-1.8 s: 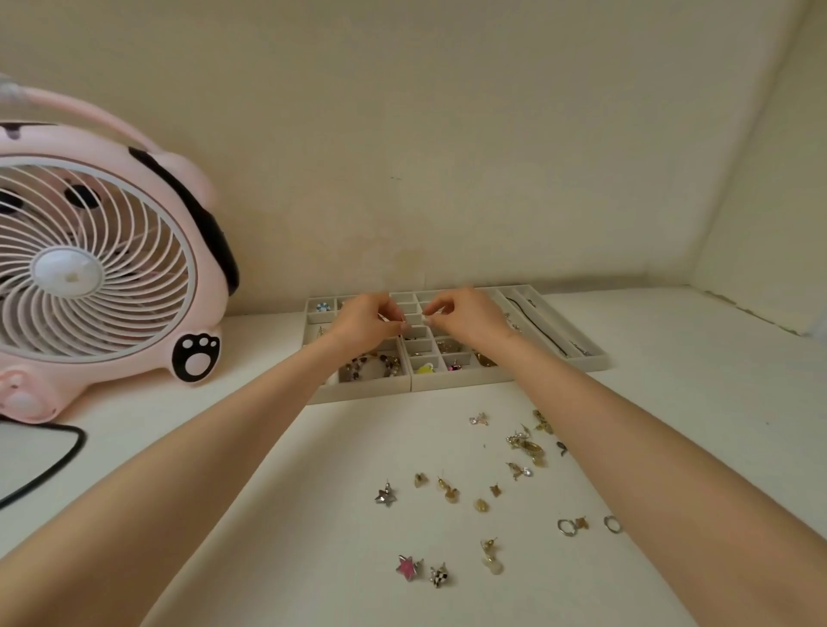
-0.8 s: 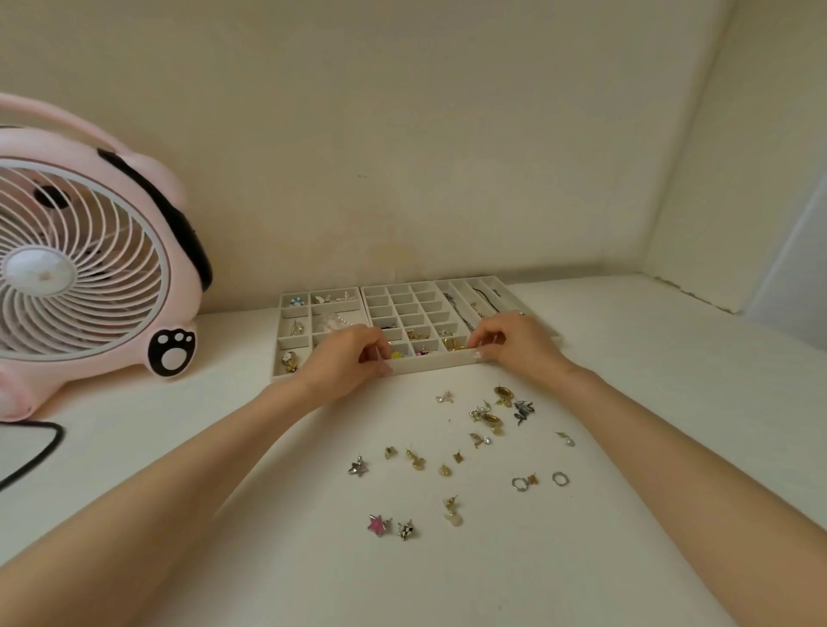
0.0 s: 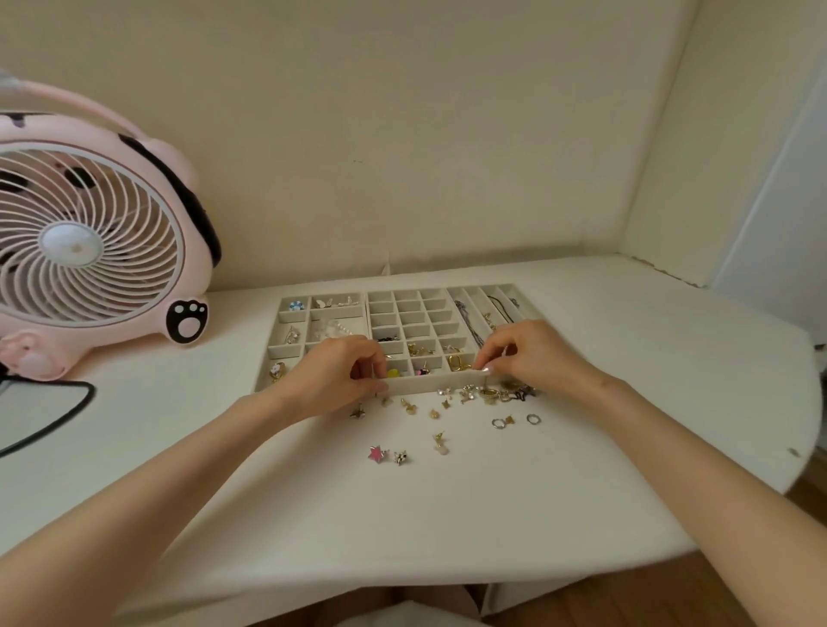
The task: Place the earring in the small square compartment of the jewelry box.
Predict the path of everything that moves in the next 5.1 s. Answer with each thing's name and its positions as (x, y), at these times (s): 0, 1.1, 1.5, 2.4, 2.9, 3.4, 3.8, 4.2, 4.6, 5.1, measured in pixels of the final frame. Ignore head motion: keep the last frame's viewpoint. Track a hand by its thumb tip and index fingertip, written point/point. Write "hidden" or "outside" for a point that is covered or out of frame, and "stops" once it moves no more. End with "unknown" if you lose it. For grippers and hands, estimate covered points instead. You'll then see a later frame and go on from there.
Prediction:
gold leaf earring: hidden (492, 399) (468, 339) (419, 316) hidden hidden hidden hidden hidden hidden
gold leaf earring: (490, 393) (512, 392) (505, 339) (465, 311) (430, 310) (430, 319) (425, 325) (420, 331) stops
left hand: (383, 385)/(381, 380) (487, 390)/(491, 387) (468, 335)/(467, 336) (422, 314)/(422, 307) (419, 320)/(421, 317) (420, 311)/(415, 314) (415, 315)/(408, 315) (379, 299)/(375, 299) (371, 312)/(363, 324) (378, 317)/(368, 323)
right hand: (483, 371)/(473, 369) (512, 387)/(513, 388) (508, 333)/(501, 331) (464, 315)/(461, 306) (428, 311)/(426, 304) (428, 316)/(427, 311) (423, 318)/(421, 315) (436, 302)/(439, 306) (469, 311)/(463, 313) (471, 316)/(459, 312)

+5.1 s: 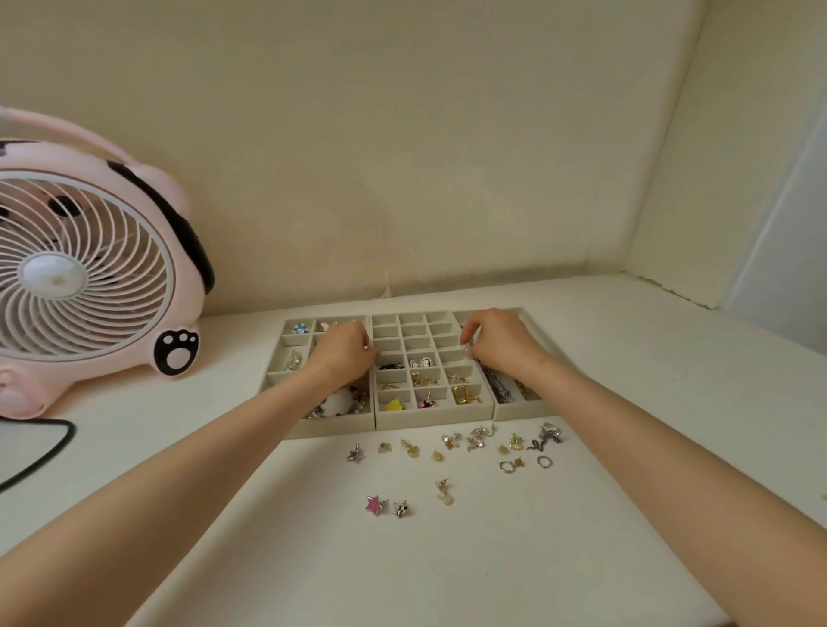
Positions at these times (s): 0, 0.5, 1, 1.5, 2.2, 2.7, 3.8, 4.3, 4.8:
dark silver snake earring: (550, 432) (552, 431) (572, 440) (581, 430) (497, 354) (460, 348) hidden hidden hidden
dark silver snake earring: (536, 445) (536, 445) (536, 445) (537, 441) (454, 344) (431, 344) hidden hidden hidden
curved silver earring: hidden hidden (551, 428) (551, 428) (551, 428) (551, 428) (550, 425) (537, 423) (527, 411)
left hand: (377, 346)/(367, 352) (402, 395)/(408, 389) (505, 427)/(504, 410) (546, 420)/(547, 410) (455, 338)/(451, 334) (437, 338)/(429, 335) (478, 398)/(480, 395) (496, 417)/(495, 407) (496, 411)/(491, 403)
right hand: (475, 344)/(462, 340) (546, 426)/(548, 421) (577, 444)/(575, 441) (585, 420)/(581, 418) (500, 346)/(497, 343) (458, 338)/(455, 338) (545, 428)/(548, 421) (532, 427)/(535, 423) (524, 413)/(525, 408)

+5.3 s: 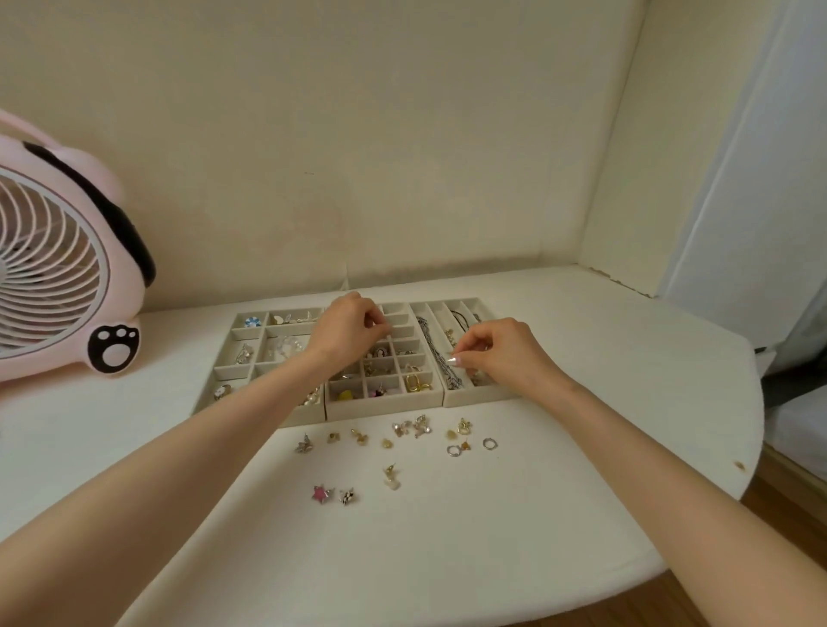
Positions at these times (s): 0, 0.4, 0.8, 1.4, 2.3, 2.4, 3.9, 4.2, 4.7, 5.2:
curved silver earring: (451, 361) (419, 330) hidden hidden hidden hidden hidden hidden hidden hidden
small crystal earring: (399, 428) (399, 428) (399, 428) (399, 428) (395, 422) (392, 424) (365, 329) hidden hidden hidden
small crystal earring: (421, 428) (421, 428) (421, 428) (421, 428) (410, 432) (409, 433) (417, 408) (380, 318) (382, 330) hidden
left hand: (390, 322)/(383, 325) (384, 316)/(383, 318) (356, 342)/(359, 344) (368, 404)/(372, 399) (396, 414)/(409, 408) (391, 423)/(404, 409) (363, 323)/(359, 325) (348, 350)/(351, 349) (343, 405)/(347, 400) (318, 422)/(331, 418)
right hand: (450, 361)/(454, 361) (416, 327)/(419, 331) (414, 326)/(412, 330) (420, 423)/(414, 419) (405, 436)/(411, 426) (406, 437)/(412, 427) (411, 408)/(413, 405) (375, 318)/(378, 317) (380, 327)/(383, 326) (376, 424)/(373, 420)

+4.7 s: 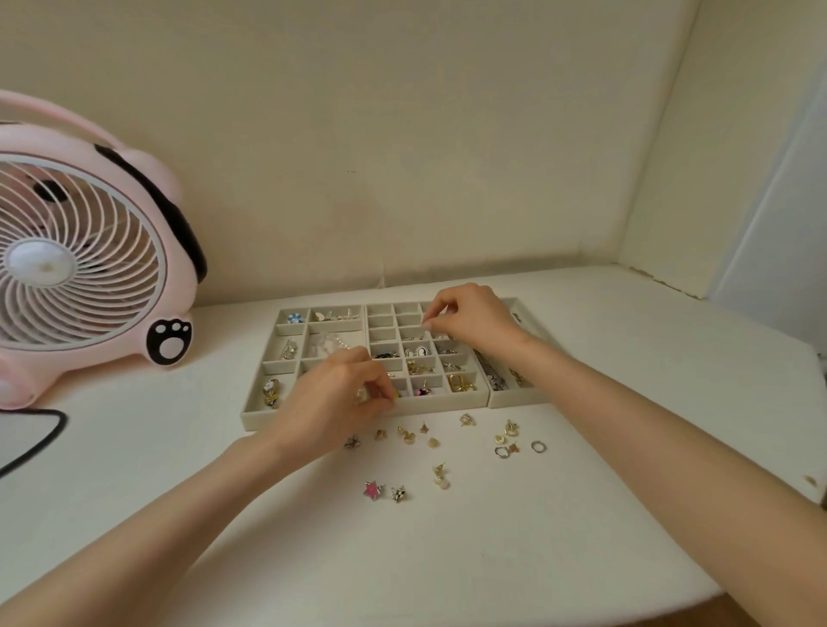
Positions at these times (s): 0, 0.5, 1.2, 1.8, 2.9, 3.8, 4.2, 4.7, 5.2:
gold drop earring: (407, 434) (407, 434) (402, 418) (382, 322) hidden hidden hidden hidden hidden
gold and pale drop earring: (441, 476) (441, 476) (441, 476) (441, 474) (422, 415) (402, 366) hidden hidden hidden
black and white checkered earring: (399, 494) (399, 494) (399, 494) (399, 494) (399, 494) (399, 494) (399, 493) (405, 491) (422, 479)
silver star earring: (351, 442) (351, 442) (351, 442) (351, 442) (351, 442) (351, 442) (351, 442) (351, 442) (369, 448)
left hand: (388, 401)/(393, 396) (365, 418)/(378, 413) (417, 424)/(403, 408) (383, 319)/(378, 319) (367, 329)/(370, 331) (353, 396)/(348, 393) (369, 461)/(364, 452) (347, 437)/(348, 424) (373, 456)/(376, 442)
right hand: (423, 324)/(425, 324) (422, 421)/(419, 417) (408, 416)/(405, 415) (423, 472)/(425, 454) (425, 409)/(428, 410) (398, 367)/(398, 368) (394, 487)/(398, 475) (399, 490)/(404, 481) (502, 431)/(497, 426)

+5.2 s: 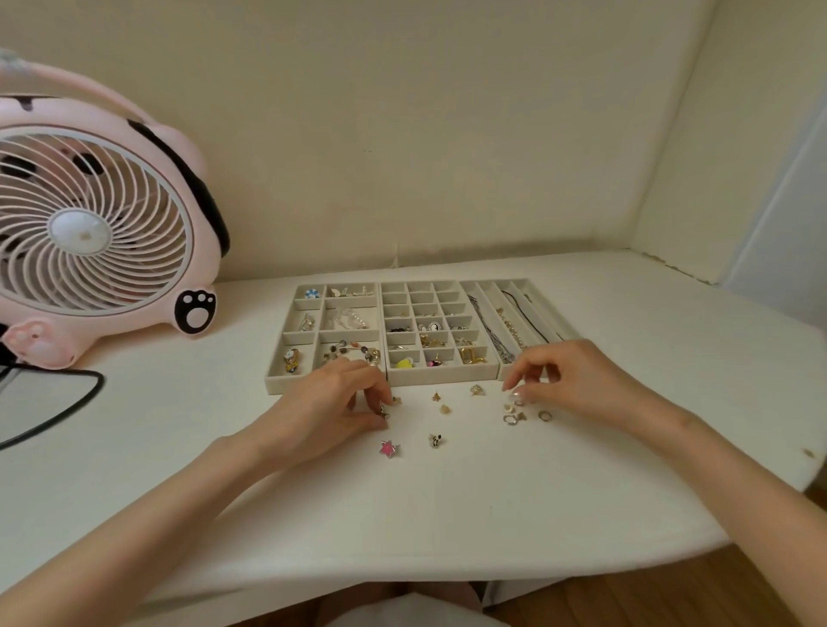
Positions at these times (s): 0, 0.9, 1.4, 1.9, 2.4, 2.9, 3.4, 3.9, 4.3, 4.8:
black and white checkered earring: (435, 441) (435, 441) (435, 441) (431, 443) (450, 392) (425, 282) (388, 299) hidden hidden hidden
left hand: (388, 420)/(391, 407) (390, 392)/(401, 393) (365, 391)/(377, 390) (374, 395)/(387, 394) (389, 360)/(392, 364) (371, 331)/(375, 336) (364, 330)/(368, 334) (383, 346)/(386, 347) (385, 375)/(386, 375) (392, 409)/(385, 408)
right hand: (510, 400)/(506, 394) (518, 397)/(519, 393) (501, 385)/(498, 383) (424, 442)/(425, 435) (449, 399)/(453, 397) (421, 286)/(422, 282) (386, 298)/(386, 300) (419, 337)/(415, 337) (504, 379)/(498, 380) (530, 401)/(524, 399)

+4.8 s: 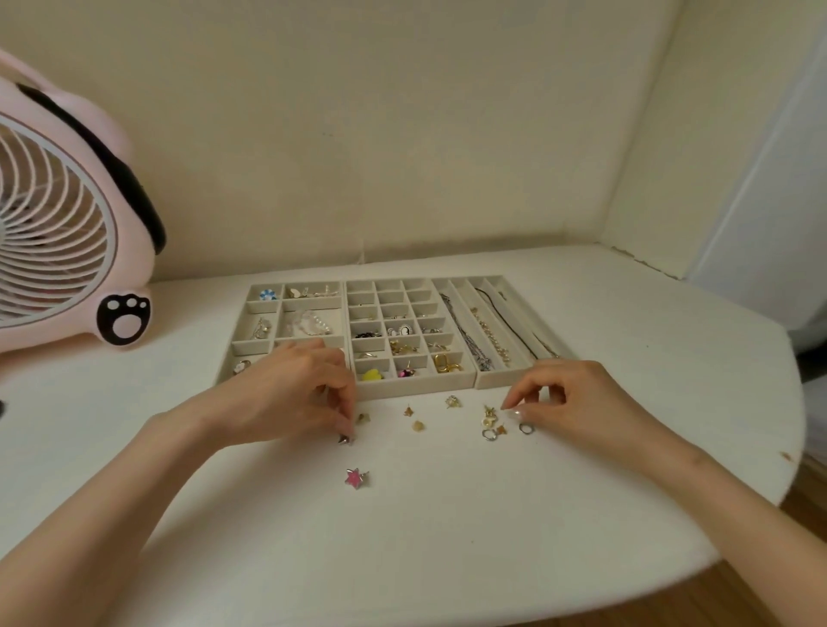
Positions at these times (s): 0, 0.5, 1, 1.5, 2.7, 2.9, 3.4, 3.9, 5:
small square gold earring: (362, 418) (367, 424) (372, 431) (377, 438) (361, 373) (357, 314) (364, 289) hidden hidden
silver star earring: (345, 437) (364, 446) (371, 452) (371, 452) (371, 452) (371, 452) (371, 452) (371, 452) (372, 296)
pink star earring: (354, 478) (354, 478) (354, 478) (354, 478) (354, 478) (354, 478) (354, 478) (354, 478) (416, 365)
left hand: (359, 432)/(352, 429) (380, 435)/(373, 430) (390, 442)/(385, 444) (386, 433)/(383, 433) (362, 366)/(355, 374) (362, 311)/(352, 316) (366, 284)/(361, 286) (351, 352)/(351, 352) (373, 300)/(371, 284)
right hand: (511, 412)/(504, 411) (485, 421)/(476, 413) (515, 393)/(498, 389) (492, 416)/(491, 408) (453, 394)/(447, 398) (461, 390)/(454, 393) (464, 389)/(458, 391) (384, 433)/(365, 427) (417, 362)/(414, 359)

